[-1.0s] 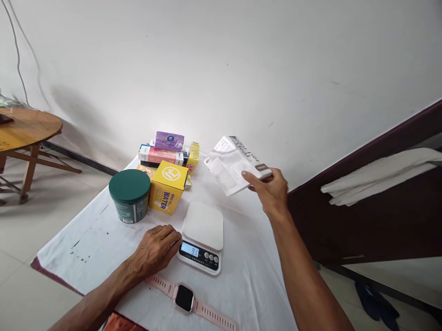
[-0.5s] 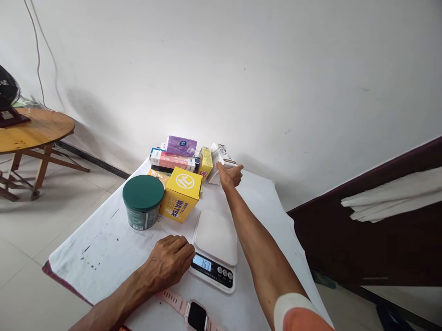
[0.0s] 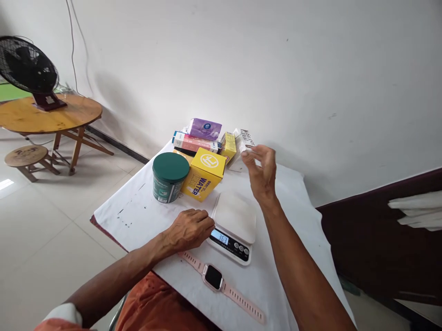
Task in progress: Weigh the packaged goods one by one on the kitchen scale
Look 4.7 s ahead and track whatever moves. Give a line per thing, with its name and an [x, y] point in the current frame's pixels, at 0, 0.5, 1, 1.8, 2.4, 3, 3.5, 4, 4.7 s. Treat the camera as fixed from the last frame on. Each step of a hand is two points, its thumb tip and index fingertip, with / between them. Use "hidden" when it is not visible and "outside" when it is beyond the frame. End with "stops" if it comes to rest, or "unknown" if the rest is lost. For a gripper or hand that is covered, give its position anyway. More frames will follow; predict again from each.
yellow WATER box: [204, 175] [203, 175] [265, 177] [259, 199] [259, 199] [260, 199] [287, 180] [304, 169] [311, 161]
left hand: [214, 226]/[209, 229] [214, 227]/[210, 229] [212, 226]/[211, 228] [208, 220]/[208, 222] [209, 219]/[207, 221] [209, 219]/[207, 221] [207, 218]/[209, 220] [207, 214]/[210, 216] [208, 216]/[209, 221]
right hand: [239, 154]/[253, 145] [206, 177]/[219, 154] [272, 183]/[292, 160] [326, 210]/[302, 187] [299, 222]/[279, 222] [255, 221]/[259, 198] unknown

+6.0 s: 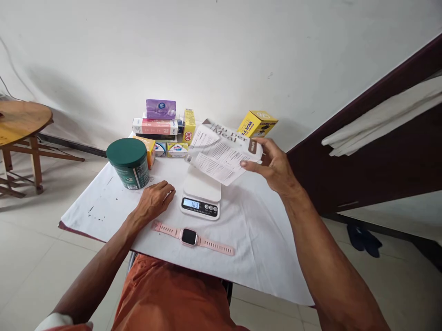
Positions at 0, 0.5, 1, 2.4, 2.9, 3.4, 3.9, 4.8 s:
white Super Meal box: [222, 153] [215, 170] [212, 168] [238, 127] stops
yellow cartoon snack box: [189, 126] [189, 126] [189, 126] [189, 126] [189, 126] [191, 123] [220, 130] [212, 173]
right hand: [239, 162]/[247, 142] [238, 183]/[241, 155] [248, 176]/[241, 181] [231, 137]/[246, 135] [219, 131]/[225, 131] [188, 124]/[195, 124] [231, 137]/[232, 131] [234, 192]/[236, 163]

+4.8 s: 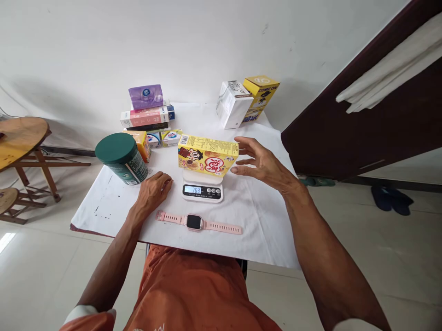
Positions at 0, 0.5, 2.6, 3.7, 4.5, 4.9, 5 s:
yellow cartoon snack box: [207, 156] [206, 155] [257, 120] [266, 118] stops
green lidded tub: [122, 158] [122, 158] [122, 158] [188, 149] [205, 146] stops
left hand: [170, 181]/[171, 183] [170, 181]/[171, 183] [175, 187]/[178, 188] [203, 162]/[181, 140] [206, 160]/[182, 129] [153, 153]/[129, 129] [170, 155]/[145, 127]
right hand: [231, 172]/[231, 141] [229, 170]/[232, 153] [243, 140]/[257, 136] [235, 156]/[238, 155] [239, 156]/[239, 156] stops

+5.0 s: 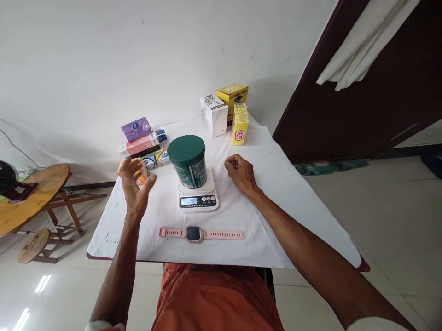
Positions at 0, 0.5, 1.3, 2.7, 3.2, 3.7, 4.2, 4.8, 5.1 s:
green lidded tub: [188, 161] [187, 156] [201, 117] [195, 117] stops
small orange package: [135, 173] [135, 173] [135, 173] [170, 164] [191, 166] stops
left hand: [154, 176]/[132, 157] [197, 156]/[179, 137] [205, 119]/[187, 113] [177, 169]/[156, 151] [200, 170]/[180, 152] [190, 174]/[165, 150] [192, 179]/[190, 138] [193, 180]/[194, 141] [192, 179]/[201, 145]

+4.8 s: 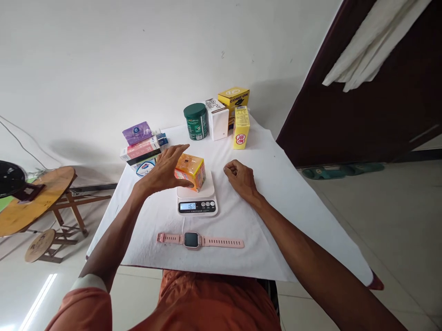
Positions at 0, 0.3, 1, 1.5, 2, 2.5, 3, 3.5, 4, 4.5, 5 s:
small orange package: [190, 172] [193, 173] [198, 156] [222, 135] stops
purple tissue pack: [137, 132] [137, 132] [137, 132] [137, 132] [137, 132] [137, 132] [137, 133] [146, 132] [195, 174] [194, 174] [198, 137]
left hand: [192, 185]/[193, 146] [191, 185]/[200, 149] [195, 163]/[197, 149] [225, 140]/[219, 127] [184, 125]/[170, 107] [145, 136]/[132, 129] [140, 136]/[132, 133] [148, 146]/[139, 126] [196, 191]/[187, 159] [193, 188]/[184, 151] [197, 150]/[193, 128]

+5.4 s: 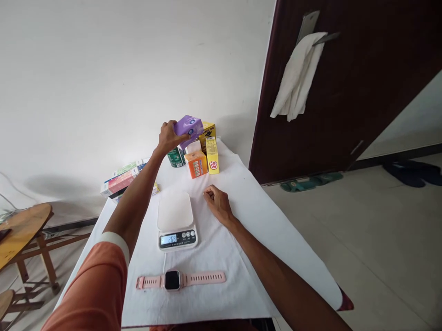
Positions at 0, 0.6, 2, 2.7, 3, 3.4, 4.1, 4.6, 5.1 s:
pink toothpaste box: [120, 182] [120, 182] [125, 182] [168, 200] [174, 206] [165, 210] [182, 197] [217, 180] [203, 183]
left hand: [189, 138]/[178, 126] [204, 129]/[187, 122] [127, 190]/[120, 181] [166, 210]/[159, 197] [171, 220]/[166, 204] [135, 202]/[123, 184] [180, 206]/[178, 192] [213, 187]/[211, 175] [170, 174]/[167, 165]
right hand: [205, 194]/[205, 197] [205, 193]/[206, 197] [201, 197]/[203, 199] [202, 196]/[203, 198] [202, 195]/[204, 197] [203, 195]/[204, 198] [211, 184]/[212, 186] [243, 168]/[242, 170] [201, 191]/[204, 201]

